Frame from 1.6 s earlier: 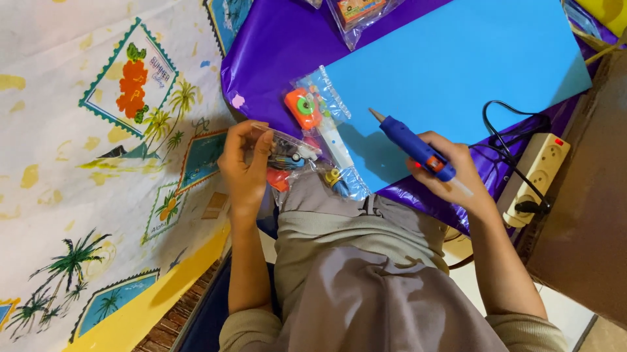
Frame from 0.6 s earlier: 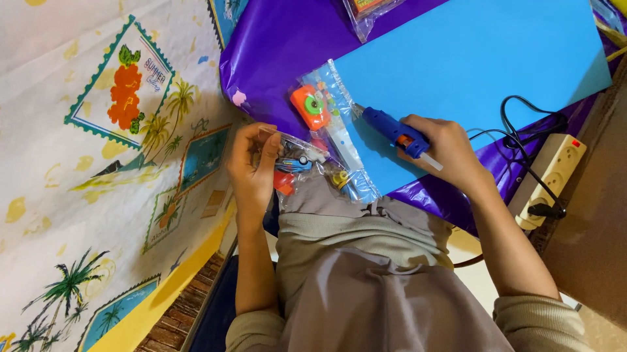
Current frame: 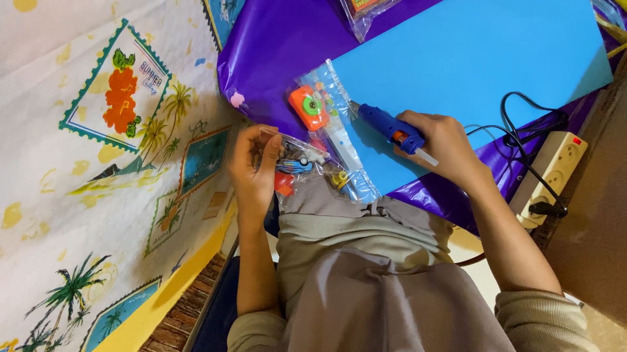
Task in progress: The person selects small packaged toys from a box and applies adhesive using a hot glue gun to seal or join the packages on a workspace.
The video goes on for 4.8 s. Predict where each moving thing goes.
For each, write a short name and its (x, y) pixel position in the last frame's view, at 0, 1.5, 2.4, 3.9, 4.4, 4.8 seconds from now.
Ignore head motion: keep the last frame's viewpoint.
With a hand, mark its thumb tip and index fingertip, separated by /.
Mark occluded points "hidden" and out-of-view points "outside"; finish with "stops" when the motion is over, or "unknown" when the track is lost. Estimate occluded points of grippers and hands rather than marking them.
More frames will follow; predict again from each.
blue hot glue gun: (391, 129) (396, 138) (403, 127) (383, 113) (380, 116) (381, 118)
left hand: (279, 137)/(276, 132) (282, 136)/(282, 130) (289, 136)/(286, 132) (350, 117)/(356, 107) (334, 123)/(350, 110) (331, 116)/(352, 101)
right hand: (388, 148)/(398, 132) (395, 157)/(403, 139) (405, 150)/(411, 132) (374, 130)/(387, 125) (375, 137)/(385, 128) (375, 136)/(384, 128)

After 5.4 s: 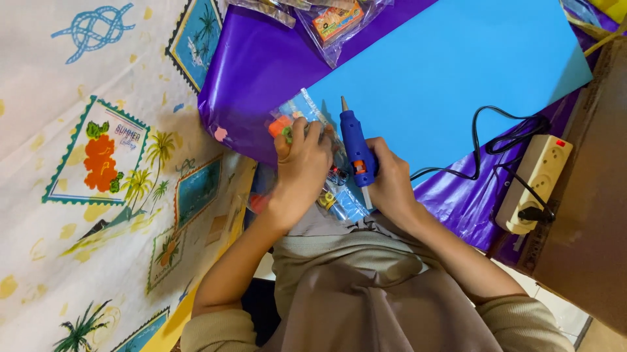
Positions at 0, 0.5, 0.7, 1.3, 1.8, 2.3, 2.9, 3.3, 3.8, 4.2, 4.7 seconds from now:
blue hot glue gun: (357, 147) (358, 145) (360, 144) (374, 124) (370, 121) (410, 153) (379, 163) (374, 159) stops
clear bag with blue toy car and red toy: (277, 191) (282, 193) (282, 190) (278, 187) (281, 183) (289, 189) stops
left hand: (329, 148)/(329, 134) (340, 151)/(337, 137) (335, 156)/(331, 139) (358, 183)/(328, 136) (352, 175)/(329, 145) (353, 157)/(328, 136) (344, 143)/(322, 133) stops
right hand: (354, 165)/(362, 155) (353, 164)/(364, 153) (354, 166)/(365, 154) (359, 158)/(365, 141) (353, 155)/(358, 136) (397, 169)/(404, 169) (377, 177)/(383, 177) (373, 173)/(379, 171) (372, 172)/(378, 168) (372, 173)/(380, 170) (374, 176)/(381, 172)

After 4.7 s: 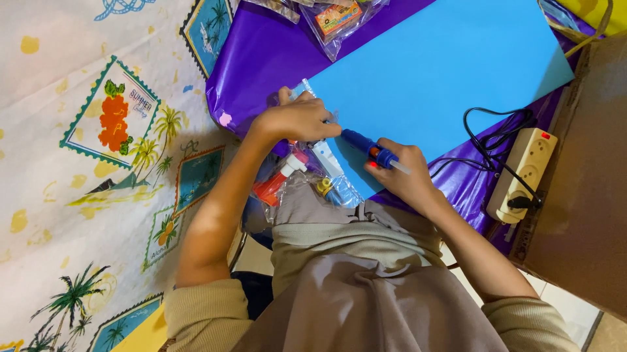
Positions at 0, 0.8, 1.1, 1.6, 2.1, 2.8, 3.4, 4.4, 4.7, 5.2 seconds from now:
blue hot glue gun: (370, 148) (365, 142) (367, 134) (419, 140) (423, 143) (425, 150) (425, 151) (412, 150) (409, 152) (416, 155)
clear bag with blue toy car and red toy: (289, 169) (287, 169) (288, 170) (289, 185) (285, 169) (286, 168) (283, 167) (288, 170) stops
left hand: (341, 127)/(322, 121) (335, 127)/(319, 123) (338, 129)/(321, 123) (347, 150)/(326, 134) (342, 159)/(330, 132) (344, 163)/(331, 134) (342, 163)/(329, 139) (340, 157)/(341, 147) (341, 153)/(342, 145) (348, 145)/(344, 146)
right hand: (370, 163)/(377, 159) (365, 157)/(379, 163) (366, 157)/(394, 171) (412, 161)/(403, 163) (412, 160)/(408, 160) (413, 162)/(412, 166) (410, 166)/(411, 168) (396, 160)/(403, 182) (391, 160)/(400, 186) (396, 163)/(406, 190)

